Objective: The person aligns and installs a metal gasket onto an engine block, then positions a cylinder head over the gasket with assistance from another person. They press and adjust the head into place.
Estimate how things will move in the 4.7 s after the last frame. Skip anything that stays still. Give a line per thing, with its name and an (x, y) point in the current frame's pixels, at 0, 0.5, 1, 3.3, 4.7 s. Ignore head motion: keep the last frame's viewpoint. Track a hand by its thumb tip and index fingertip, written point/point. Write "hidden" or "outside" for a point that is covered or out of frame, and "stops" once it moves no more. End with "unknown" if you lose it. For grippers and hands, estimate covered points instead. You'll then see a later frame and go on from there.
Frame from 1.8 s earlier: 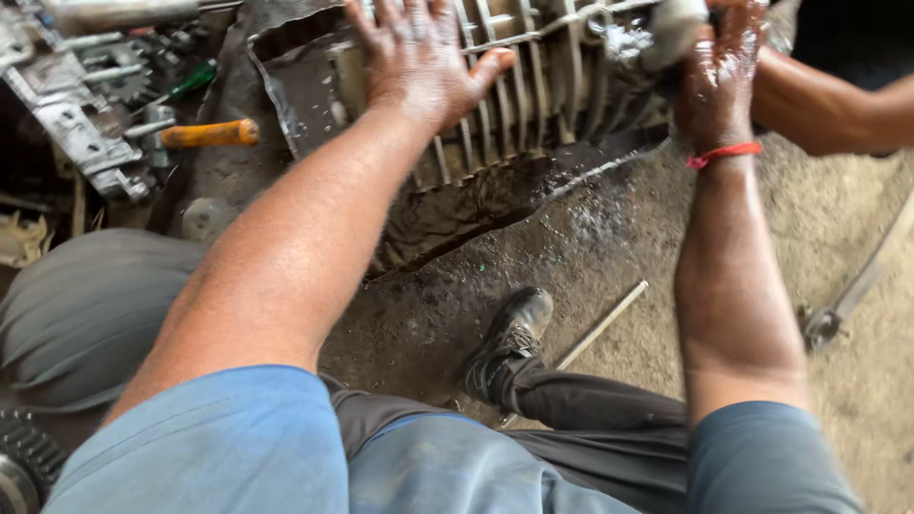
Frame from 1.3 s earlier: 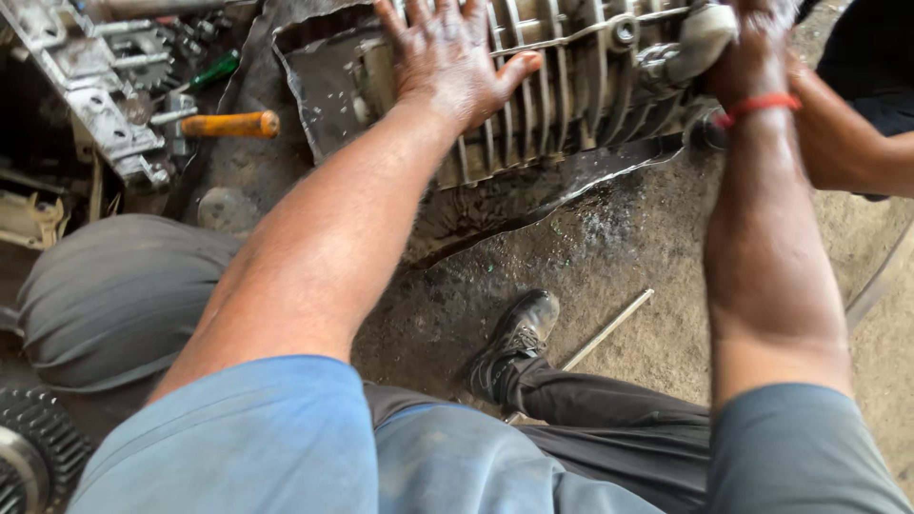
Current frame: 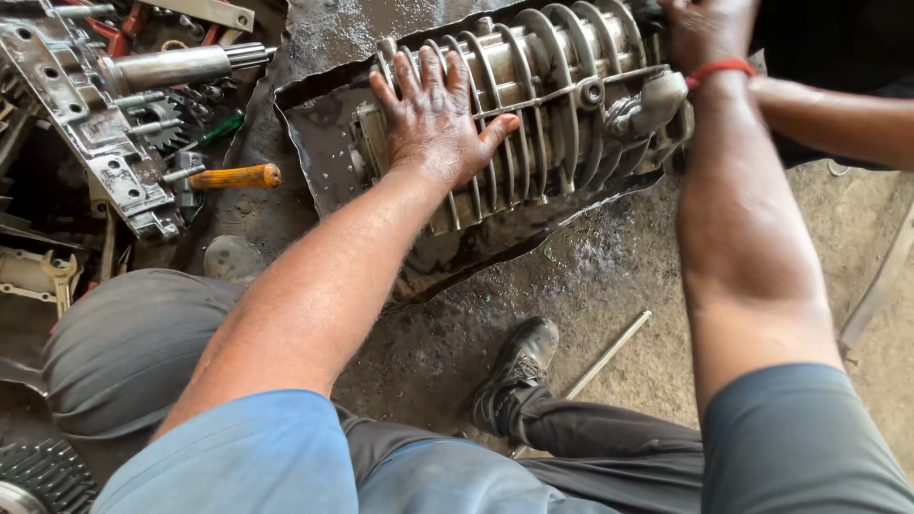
ribbed metal gearbox housing: (526, 111) (522, 104) (527, 103) (534, 124) (506, 115)
dark wet rag: (650, 14) hidden hidden hidden (461, 60)
left hand: (512, 113)/(450, 44) (507, 109)/(444, 40) (509, 112)/(445, 42) (501, 114)/(444, 58) (434, 77)/(425, 29)

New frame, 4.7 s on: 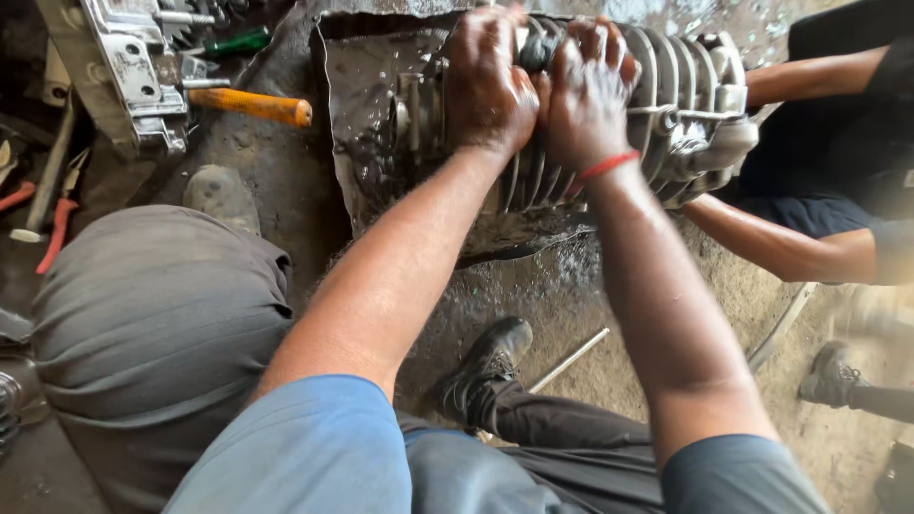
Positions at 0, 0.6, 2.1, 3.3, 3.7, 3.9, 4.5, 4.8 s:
ribbed metal gearbox housing: (571, 117) (569, 145) (548, 116) (557, 126) (556, 132) (551, 129) (536, 153) (546, 136)
dark wet rag: (537, 50) (523, 55) (654, 100) (671, 60) (621, 42) (675, 39) (616, 55) (691, 68)
left hand: (511, 60)/(519, 9) (501, 97)/(495, 31) (506, 82)/(512, 36) (508, 103)/(511, 56) (511, 109)/(517, 66) (511, 100)/(517, 59) (507, 129)/(517, 88) (510, 106)/(517, 65)
right hand: (538, 77)/(566, 29) (525, 64)/(510, 39) (673, 119)/(665, 68) (678, 61)/(671, 50) (615, 65)/(616, 41) (658, 106)/(674, 81) (624, 58)/(607, 57) (682, 107)/(679, 102)

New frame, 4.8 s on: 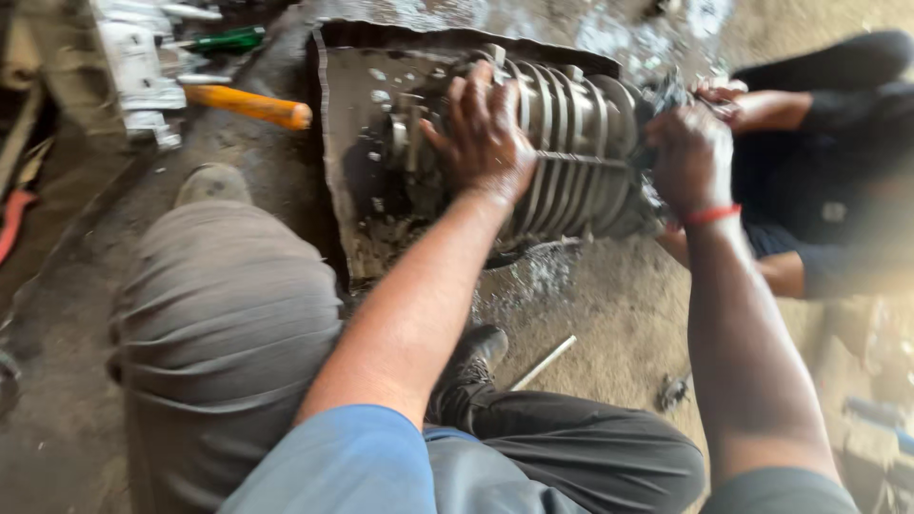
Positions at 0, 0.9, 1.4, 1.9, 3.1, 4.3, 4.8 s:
ribbed metal gearbox housing: (536, 154) (553, 152) (554, 152) (557, 138) (554, 147) (557, 155) (532, 129)
dark wet rag: (663, 103) (586, 69) (604, 83) (583, 245) (391, 231) stops
left hand: (503, 124)/(513, 88) (501, 117)/(510, 81) (499, 108)/(506, 75) (498, 86)/(498, 46) (410, 76)/(393, 111) (395, 80)/(394, 97) (417, 27)/(389, 47)
right hand: (654, 136)/(652, 132) (594, 87)/(592, 77) (596, 132)/(612, 84) (618, 263)/(606, 235) (674, 151)/(704, 142) (702, 141)/(705, 160) (698, 142)/(704, 155)

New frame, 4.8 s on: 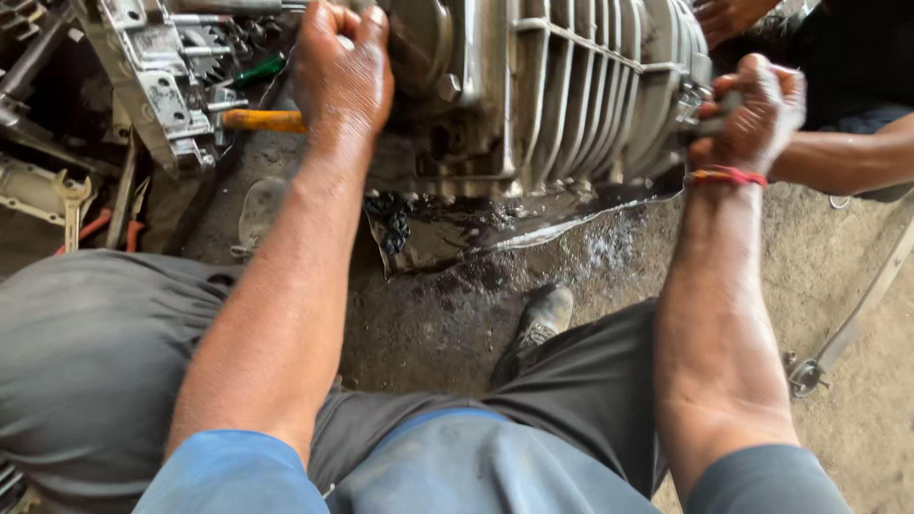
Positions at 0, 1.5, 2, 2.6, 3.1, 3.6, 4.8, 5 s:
ribbed metal gearbox housing: (528, 86) (602, 86) (618, 99) (623, 97) (628, 91) (582, 105) (599, 99) (584, 96)
dark wet rag: (388, 221) (388, 221) (388, 221) (388, 221) (388, 221) (388, 221) (444, 217) (448, 214)
left hand: (379, 9)/(360, 36) (608, 113)/(597, 90) (641, 108)/(645, 100) (662, 116)/(672, 100) (574, 11)/outside (519, 65)/(501, 23) (538, 180)/(553, 56) (541, 173)/(555, 52)
right hand: (749, 57)/(761, 71) (716, 71)/(686, 74) (725, 79)/(691, 74) (774, 95)/(723, 94) (767, 126)/(749, 134) (744, 91)/(731, 88) (423, 262)/(434, 216) (432, 250)/(434, 223)

